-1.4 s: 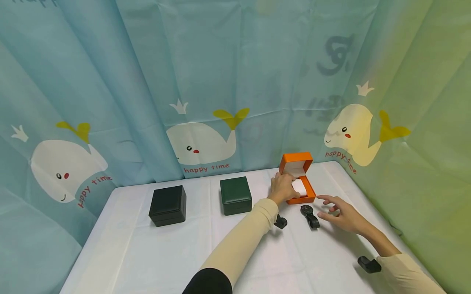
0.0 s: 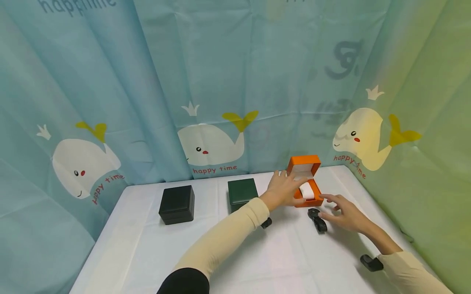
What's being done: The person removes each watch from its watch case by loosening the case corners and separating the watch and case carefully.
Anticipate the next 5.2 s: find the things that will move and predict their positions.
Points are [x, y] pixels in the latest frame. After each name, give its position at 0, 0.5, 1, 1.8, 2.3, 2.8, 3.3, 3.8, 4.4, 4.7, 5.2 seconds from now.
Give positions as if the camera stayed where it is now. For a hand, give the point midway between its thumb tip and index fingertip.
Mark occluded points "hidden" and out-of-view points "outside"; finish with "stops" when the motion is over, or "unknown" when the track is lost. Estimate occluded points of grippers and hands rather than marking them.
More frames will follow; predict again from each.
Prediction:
left hand: [308, 190] [296, 189] [291, 188] [273, 188] [254, 187] [238, 189] [231, 193] [230, 196] stops
right hand: [320, 207] [317, 201] [313, 199] [299, 194] [287, 191] [272, 188] [263, 189] [256, 190] [249, 193] stops

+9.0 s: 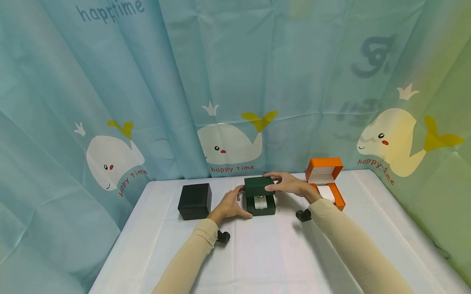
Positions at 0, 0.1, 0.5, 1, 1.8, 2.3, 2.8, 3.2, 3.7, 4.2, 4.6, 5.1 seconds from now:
right hand: [264, 183] [264, 183] [265, 173] [265, 169] [265, 169] [265, 168] [269, 163] [272, 166] [276, 170] [276, 178] [273, 187] [268, 193]

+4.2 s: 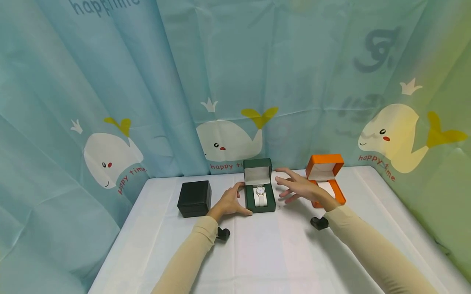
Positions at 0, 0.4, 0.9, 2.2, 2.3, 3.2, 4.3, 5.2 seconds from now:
left hand: [249, 199] [249, 199] [249, 199] [249, 199] [249, 199] [249, 192] [258, 196] [259, 197]
right hand: [276, 176] [273, 185] [268, 190] stops

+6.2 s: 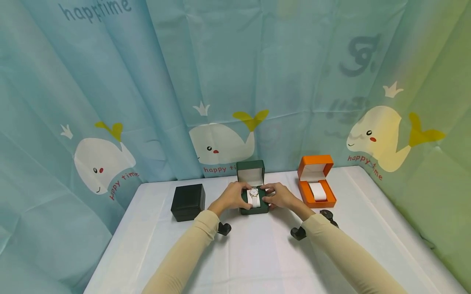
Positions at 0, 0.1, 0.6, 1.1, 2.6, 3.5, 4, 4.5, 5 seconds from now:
white wristwatch: [254, 194] [254, 193] [253, 184] stops
white watch cushion: [252, 198] [252, 198] [251, 189] stops
left hand: [252, 198] [252, 197] [251, 188] stops

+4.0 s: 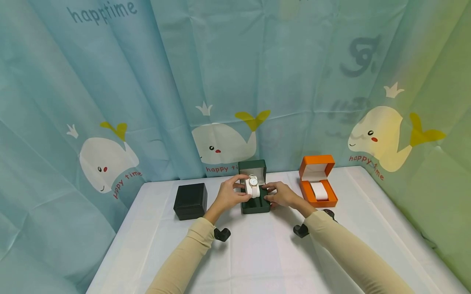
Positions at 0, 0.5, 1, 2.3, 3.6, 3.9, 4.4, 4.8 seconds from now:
right hand: [263, 193] [263, 194] [264, 192] [257, 183] [254, 186] [255, 186] stops

